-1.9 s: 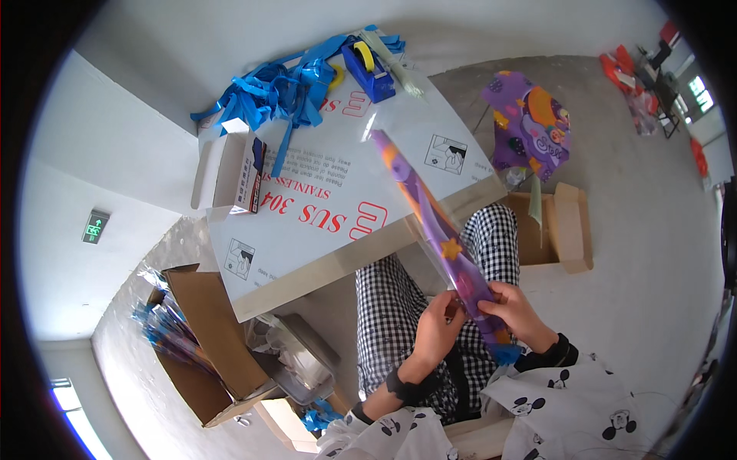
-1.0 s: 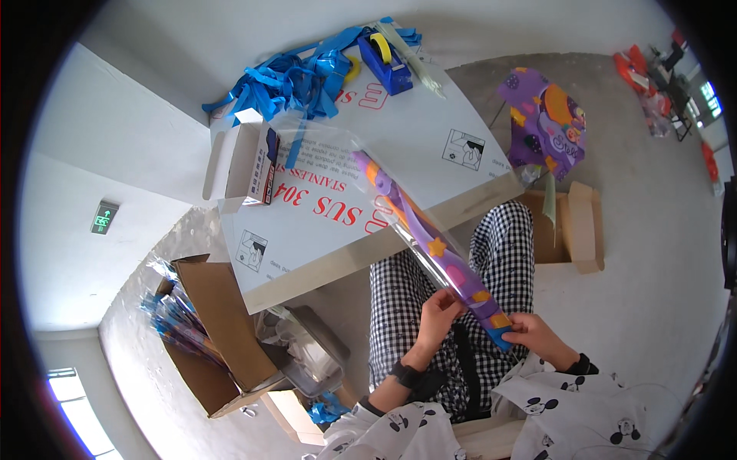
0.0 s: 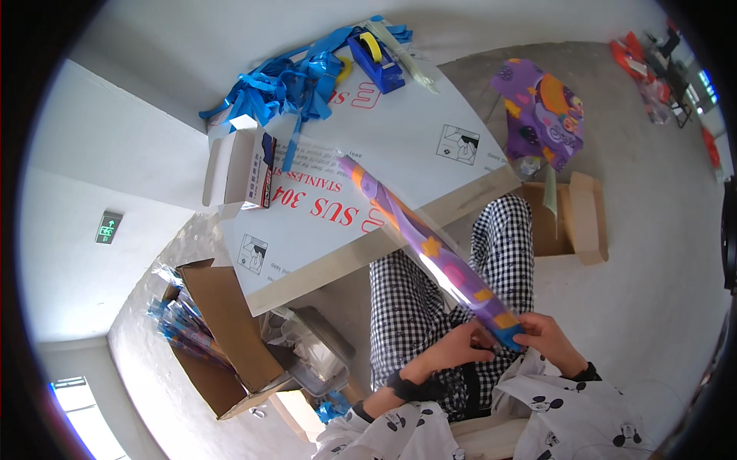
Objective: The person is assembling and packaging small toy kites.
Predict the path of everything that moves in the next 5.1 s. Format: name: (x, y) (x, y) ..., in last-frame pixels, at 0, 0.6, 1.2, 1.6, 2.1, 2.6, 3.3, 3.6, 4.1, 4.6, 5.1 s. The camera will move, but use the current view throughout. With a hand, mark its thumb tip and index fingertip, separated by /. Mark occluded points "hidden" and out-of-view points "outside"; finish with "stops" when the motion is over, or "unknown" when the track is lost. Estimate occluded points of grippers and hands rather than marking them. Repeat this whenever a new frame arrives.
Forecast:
rolled purple kite in clear plastic sleeve: (426, 244) (448, 285) (456, 287) (436, 264) (389, 242) (387, 244) (395, 239) (436, 234) (416, 230) (410, 231) (394, 247)
left hand: (488, 349)/(487, 330) (328, 238)/(339, 234) (338, 226)/(340, 227) (427, 280)/(429, 281) (476, 318)/(474, 320) (470, 316)/(468, 318) (482, 313)/(482, 311) (515, 329)/(513, 330) (475, 338)/(474, 337) (489, 369)/(488, 366) (460, 384)/(460, 379)
right hand: (516, 338)/(511, 325) (556, 348)/(553, 341) (560, 357)/(556, 349) (535, 341)/(532, 332) (490, 309)/(488, 301) (476, 302)/(472, 294) (488, 294)/(484, 285) (523, 301)/(522, 293) (504, 342)/(498, 322) (504, 355)/(511, 327) (478, 340)/(469, 338)

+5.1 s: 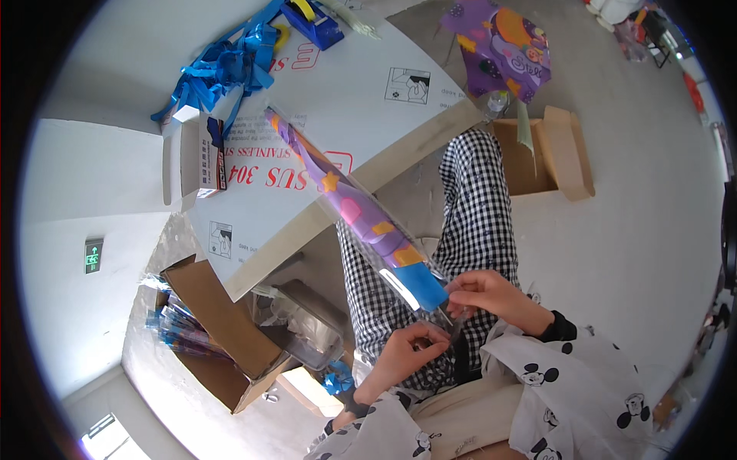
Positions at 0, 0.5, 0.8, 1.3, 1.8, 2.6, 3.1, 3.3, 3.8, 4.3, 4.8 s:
rolled purple kite in clear plastic sleeve: (348, 205) (364, 211) (371, 168) (375, 126) (367, 141) (354, 160) (362, 164) (362, 164) (367, 160) (376, 142) (354, 143)
left hand: (443, 343)/(443, 338) (319, 182)/(331, 180) (328, 121)/(324, 120) (253, 18)/(268, 12) (330, 203)/(316, 182) (386, 288)/(366, 262) (430, 292)/(424, 287) (429, 290)/(420, 286) (431, 290)/(424, 287) (394, 334)/(388, 331) (326, 309)/(324, 303)
right hand: (455, 293)/(446, 291) (476, 305)/(465, 304) (482, 287)/(473, 275) (495, 266)/(497, 261) (425, 254)/(418, 246) (428, 268)/(427, 274) (425, 270)/(425, 273) (423, 269)/(424, 272) (429, 261)/(429, 264) (466, 212)/(461, 220) (418, 249)/(411, 240)

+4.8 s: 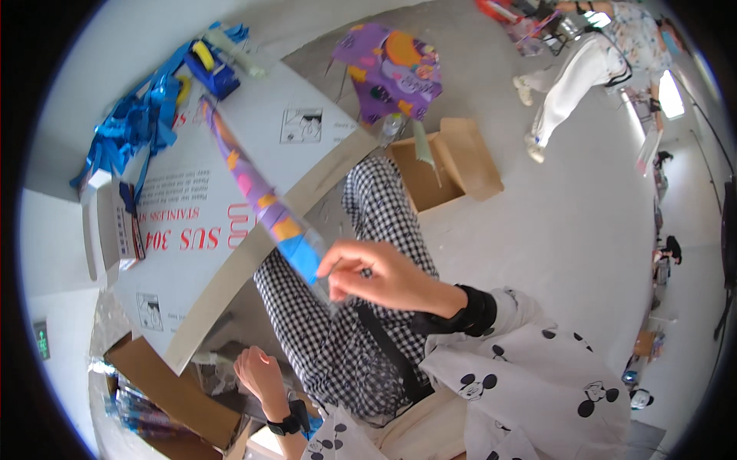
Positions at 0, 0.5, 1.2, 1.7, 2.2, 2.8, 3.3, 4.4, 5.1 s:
rolled purple kite in clear plastic sleeve: (256, 190) (236, 208) (239, 225) (247, 219) (257, 218) (256, 218) (260, 228) (264, 229) (288, 234)
left hand: (267, 361)/(264, 355) (323, 317)/(302, 318) (331, 351)/(308, 348) (339, 354)/(324, 353) (350, 363)/(350, 358) (343, 353)/(343, 355) (342, 359)/(337, 361) (326, 336)/(319, 332) (389, 337)/(383, 338)
right hand: (335, 281)/(327, 275) (338, 288)/(325, 286) (356, 327)/(352, 317) (367, 326)/(367, 317) (380, 334)/(378, 328) (377, 338)/(376, 333) (375, 331)/(375, 326) (364, 314)/(365, 288) (335, 283)/(320, 262)

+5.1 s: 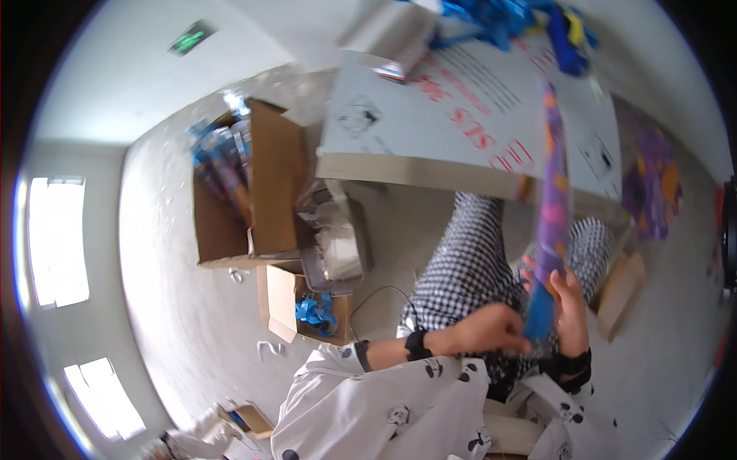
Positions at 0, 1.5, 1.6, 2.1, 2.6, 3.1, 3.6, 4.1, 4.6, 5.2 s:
purple cartoon kite sheet: (654, 184) (654, 184) (654, 184) (654, 184) (666, 192) (710, 213) (660, 249) (604, 221) (595, 192) (644, 242)
left hand: (526, 344)/(514, 340) (402, 186)/(401, 175) (415, 187)/(415, 177) (497, 160)/(498, 141) (499, 162)/(500, 146) (517, 182)/(521, 146) (510, 256)/(513, 239) (540, 218)/(537, 217) (547, 201)/(545, 200) (497, 243)/(503, 225)
right hand: (549, 277)/(545, 252) (506, 283)/(507, 271) (507, 282)/(507, 270) (615, 243)/(620, 244) (641, 242)/(639, 249) (680, 217)/(677, 215) (588, 237)/(586, 240) (569, 247)/(572, 207) (525, 251)/(550, 219) (665, 246)/(666, 224)

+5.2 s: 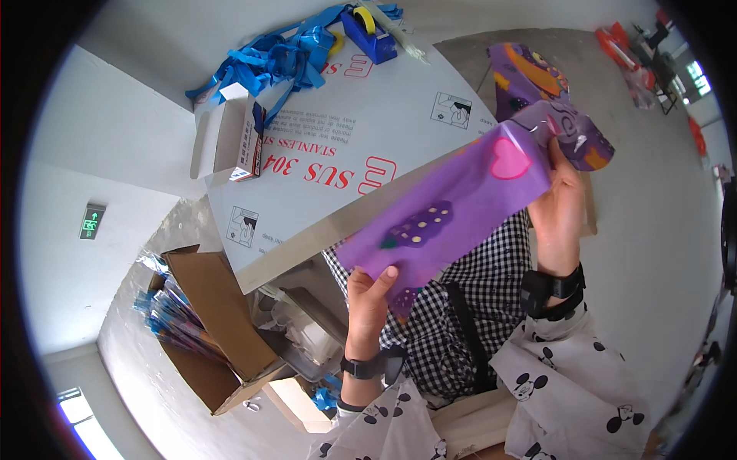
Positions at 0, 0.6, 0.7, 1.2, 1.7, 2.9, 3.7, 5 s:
purple cartoon kite sheet: (478, 190) (452, 172) (435, 180) (412, 178) (429, 154) (406, 175) (399, 179) (378, 154)
left hand: (386, 271)/(387, 249) (370, 258)/(372, 254) (368, 263)/(373, 263) (362, 279)/(364, 285) (385, 274)/(391, 264) (394, 264)/(404, 274) (402, 278)/(404, 269) (190, 286)/(195, 283)
right hand: (557, 142)/(543, 122) (552, 140)/(538, 123) (506, 157)/(501, 148) (421, 281)/(420, 259) (407, 284)/(401, 271) (413, 278)/(407, 264) (421, 269)/(418, 258) (586, 92)/(581, 92)

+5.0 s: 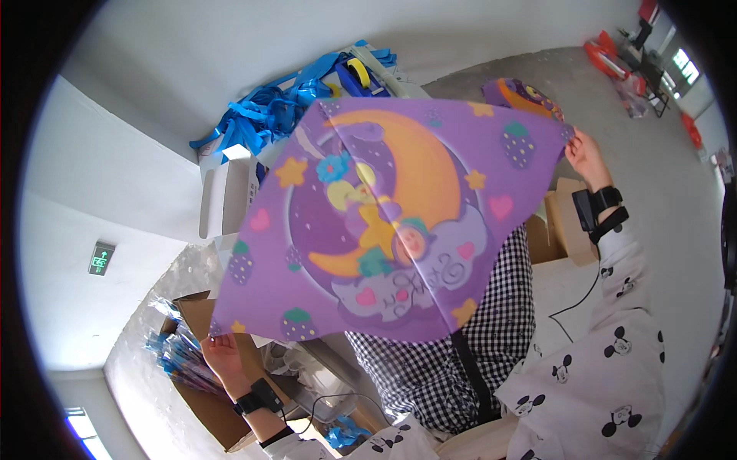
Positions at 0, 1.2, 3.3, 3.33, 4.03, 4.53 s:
purple cartoon kite sheet: (380, 219) (386, 233) (384, 225) (386, 220) (399, 201) (390, 200)
left hand: (207, 335)/(211, 332) (235, 316)/(222, 312) (370, 290)/(358, 275) (369, 280)/(358, 265) (385, 245)/(370, 218) (376, 240)/(368, 217)
right hand: (574, 124)/(569, 125) (532, 132)/(529, 135) (389, 214)/(378, 201) (391, 208)/(379, 196) (434, 189)/(436, 161) (451, 181)/(461, 155)

